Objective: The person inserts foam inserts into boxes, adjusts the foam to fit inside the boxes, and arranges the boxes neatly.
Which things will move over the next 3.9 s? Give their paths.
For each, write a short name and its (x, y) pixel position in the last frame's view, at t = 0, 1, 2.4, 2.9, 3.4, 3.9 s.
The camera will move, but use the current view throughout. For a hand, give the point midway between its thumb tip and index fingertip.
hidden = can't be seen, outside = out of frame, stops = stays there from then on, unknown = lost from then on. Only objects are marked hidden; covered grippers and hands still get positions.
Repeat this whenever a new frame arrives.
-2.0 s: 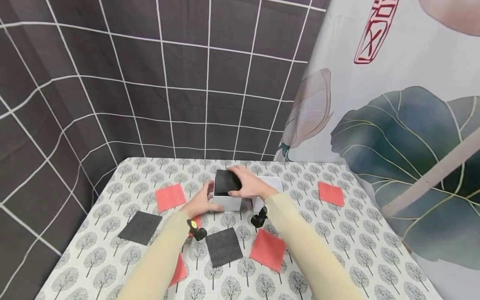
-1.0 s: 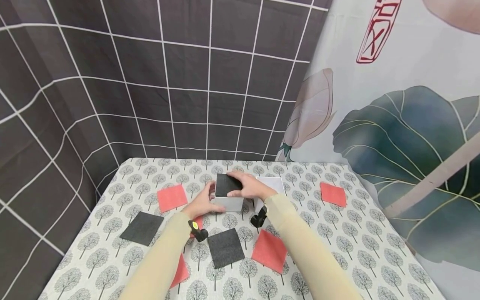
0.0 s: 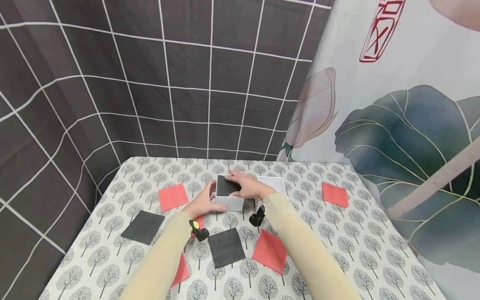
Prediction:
left hand: (224, 194) (226, 195) (223, 188) (227, 171) (260, 174) (270, 181)
right hand: (229, 187) (223, 189) (248, 180) (274, 188) (281, 211) (275, 242)

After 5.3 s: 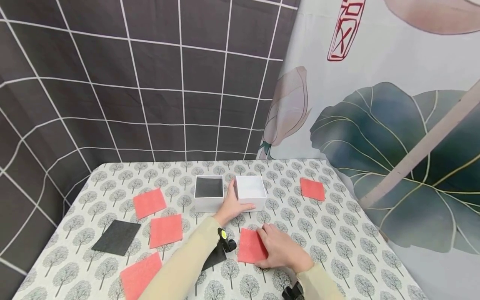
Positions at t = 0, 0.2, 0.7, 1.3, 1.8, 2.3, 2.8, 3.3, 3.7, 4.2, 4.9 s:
red foam square: (253, 246) (254, 246) (258, 240) (262, 224) (261, 200) (259, 187) (255, 183) (253, 184) stops
right hand: (259, 249) (261, 247) (266, 240) (270, 224) (269, 201) (265, 188) (261, 183) (260, 183) (258, 184) (258, 185) (257, 187)

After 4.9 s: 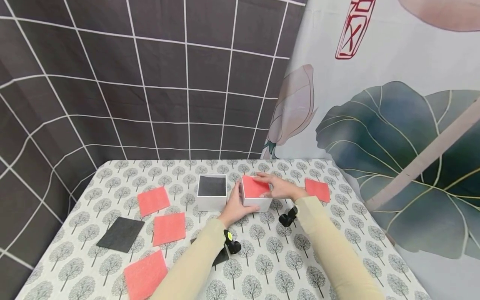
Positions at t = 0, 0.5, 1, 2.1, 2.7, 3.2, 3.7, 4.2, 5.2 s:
right hand: (260, 188) (252, 187) (250, 190) (263, 178) (287, 174) (308, 180) (319, 190) (324, 191) (325, 195)

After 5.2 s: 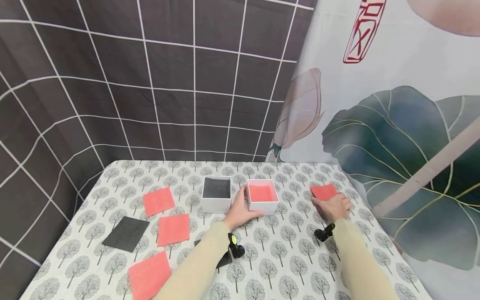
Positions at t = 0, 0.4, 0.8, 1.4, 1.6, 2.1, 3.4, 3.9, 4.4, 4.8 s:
red foam square: (324, 193) (320, 192) (316, 191) (304, 191) (299, 189) (283, 188) (262, 190) stops
right hand: (331, 199) (330, 198) (325, 197) (313, 194) (308, 193) (291, 191) (270, 190) (270, 193) (275, 186) (276, 190)

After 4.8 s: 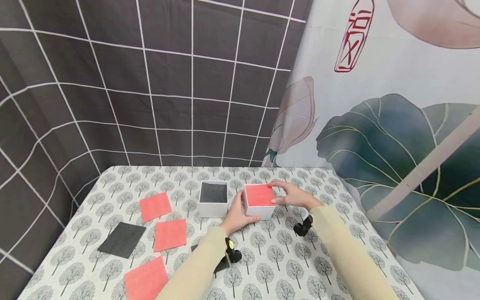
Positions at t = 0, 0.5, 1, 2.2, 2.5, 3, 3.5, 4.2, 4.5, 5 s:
left hand: (255, 203) (255, 204) (256, 204) (249, 212) (245, 221) (216, 239) (189, 247) (166, 280) stops
right hand: (272, 193) (269, 195) (266, 195) (266, 198) stops

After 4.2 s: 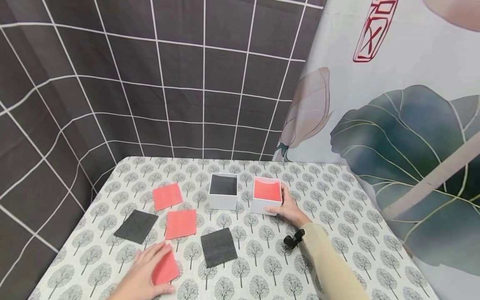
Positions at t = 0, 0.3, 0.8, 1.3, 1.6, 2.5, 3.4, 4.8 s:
red foam square: (163, 268) (163, 267) (165, 266) (182, 256) (204, 246) (248, 222) (265, 198) (274, 190)
left hand: (176, 268) (174, 268) (177, 267) (194, 256) (214, 249) (257, 225) (272, 203) (281, 191)

